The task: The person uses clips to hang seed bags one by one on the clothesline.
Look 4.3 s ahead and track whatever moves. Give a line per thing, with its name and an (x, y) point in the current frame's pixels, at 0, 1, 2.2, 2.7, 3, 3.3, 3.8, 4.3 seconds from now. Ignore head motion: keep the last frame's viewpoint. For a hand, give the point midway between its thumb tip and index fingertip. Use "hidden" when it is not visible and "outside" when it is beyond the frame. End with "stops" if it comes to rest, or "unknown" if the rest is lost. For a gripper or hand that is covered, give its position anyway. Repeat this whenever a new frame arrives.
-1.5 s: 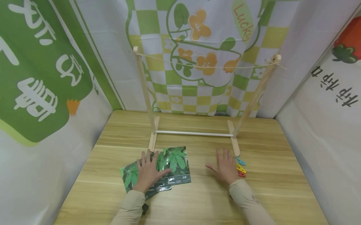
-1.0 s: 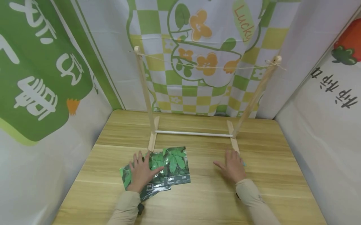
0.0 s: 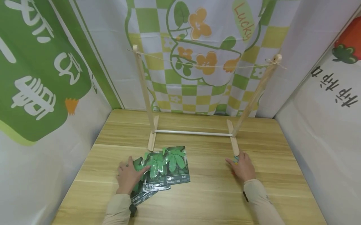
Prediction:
green seed bag: (139, 184) (137, 181) (135, 180) (136, 179) (136, 178) (136, 178) (134, 178) (125, 174)
blue clip: (236, 159) (236, 158) (236, 158) (236, 158) (236, 158) (236, 157) (236, 155) (236, 150)
left hand: (136, 160) (124, 170) (119, 166) (120, 167) (120, 167) (120, 167) (117, 166) (107, 160)

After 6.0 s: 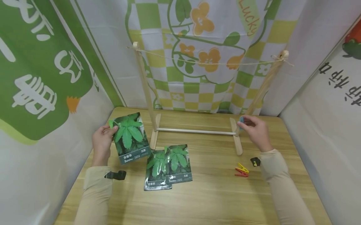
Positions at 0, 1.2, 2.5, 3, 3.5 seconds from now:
green seed bag: (130, 137) (135, 119) (148, 98) (153, 92) (157, 90)
blue clip: (241, 121) (238, 96) (224, 69) (210, 61) (192, 52)
left hand: (112, 125) (116, 105) (130, 83) (136, 76) (140, 73)
right hand: (233, 120) (229, 95) (217, 67) (205, 60) (187, 50)

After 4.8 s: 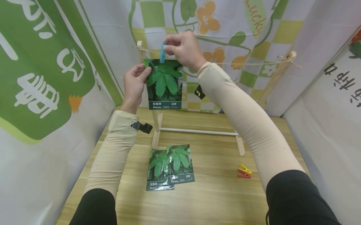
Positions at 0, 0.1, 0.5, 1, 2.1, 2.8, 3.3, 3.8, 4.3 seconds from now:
blue clip: (163, 53) (163, 54) (162, 56) (163, 57) (164, 61) stops
left hand: (147, 68) (148, 68) (148, 69) (148, 70) (143, 67) (142, 75) (142, 82) (141, 89) (143, 97)
right hand: (159, 50) (159, 51) (158, 51) (158, 53) (161, 54) (174, 59) (188, 75) (204, 87) (213, 98)

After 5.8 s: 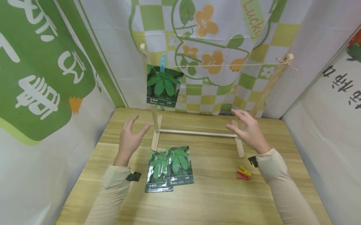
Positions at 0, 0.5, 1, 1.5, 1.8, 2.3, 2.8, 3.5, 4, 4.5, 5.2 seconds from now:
yellow clip: (244, 172) (244, 172) (244, 172) (244, 172) (244, 172) (244, 172) (244, 172) (243, 172) (242, 166) stops
left hand: (140, 119) (141, 127) (143, 132) (144, 138) (144, 141) (145, 146) (148, 149) (150, 152) (151, 153) stops
right hand: (223, 118) (225, 127) (228, 136) (231, 145) (230, 149) (231, 156) (232, 163) (236, 166) stops

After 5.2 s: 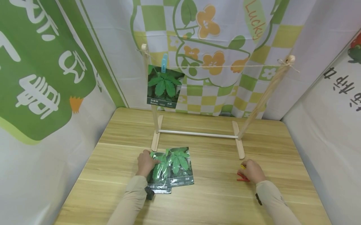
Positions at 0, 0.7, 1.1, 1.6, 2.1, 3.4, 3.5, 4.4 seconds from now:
green seed bag: (158, 173) (157, 173) (156, 172) (150, 170) (149, 166) (158, 147) (159, 145) (162, 134)
yellow clip: (243, 167) (242, 166) (242, 164) (243, 161) (245, 156) (248, 142) (248, 140) (253, 125)
left hand: (151, 156) (147, 155) (146, 155) (139, 153) (137, 149) (143, 132) (143, 131) (145, 121)
right hand: (234, 167) (232, 165) (232, 163) (233, 160) (235, 155) (240, 140) (240, 140) (244, 124)

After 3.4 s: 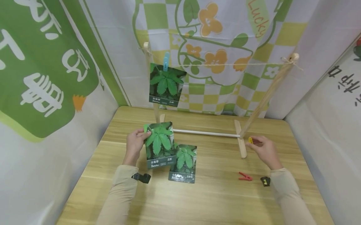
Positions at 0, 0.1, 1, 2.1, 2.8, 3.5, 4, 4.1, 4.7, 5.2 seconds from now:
green seed bag: (160, 146) (161, 144) (163, 132) (163, 118) (164, 112) (172, 105) (177, 101) (179, 99) (187, 97) (196, 97)
yellow clip: (250, 141) (250, 139) (255, 124) (257, 108) (253, 97) (245, 81) (237, 66) (234, 63) (219, 55) (214, 61)
left hand: (145, 131) (145, 130) (147, 119) (144, 106) (146, 98) (153, 91) (160, 87) (162, 86) (169, 83) (180, 84)
right hand: (242, 139) (242, 139) (246, 123) (249, 108) (244, 96) (239, 80) (231, 65) (229, 61) (214, 51) (209, 55)

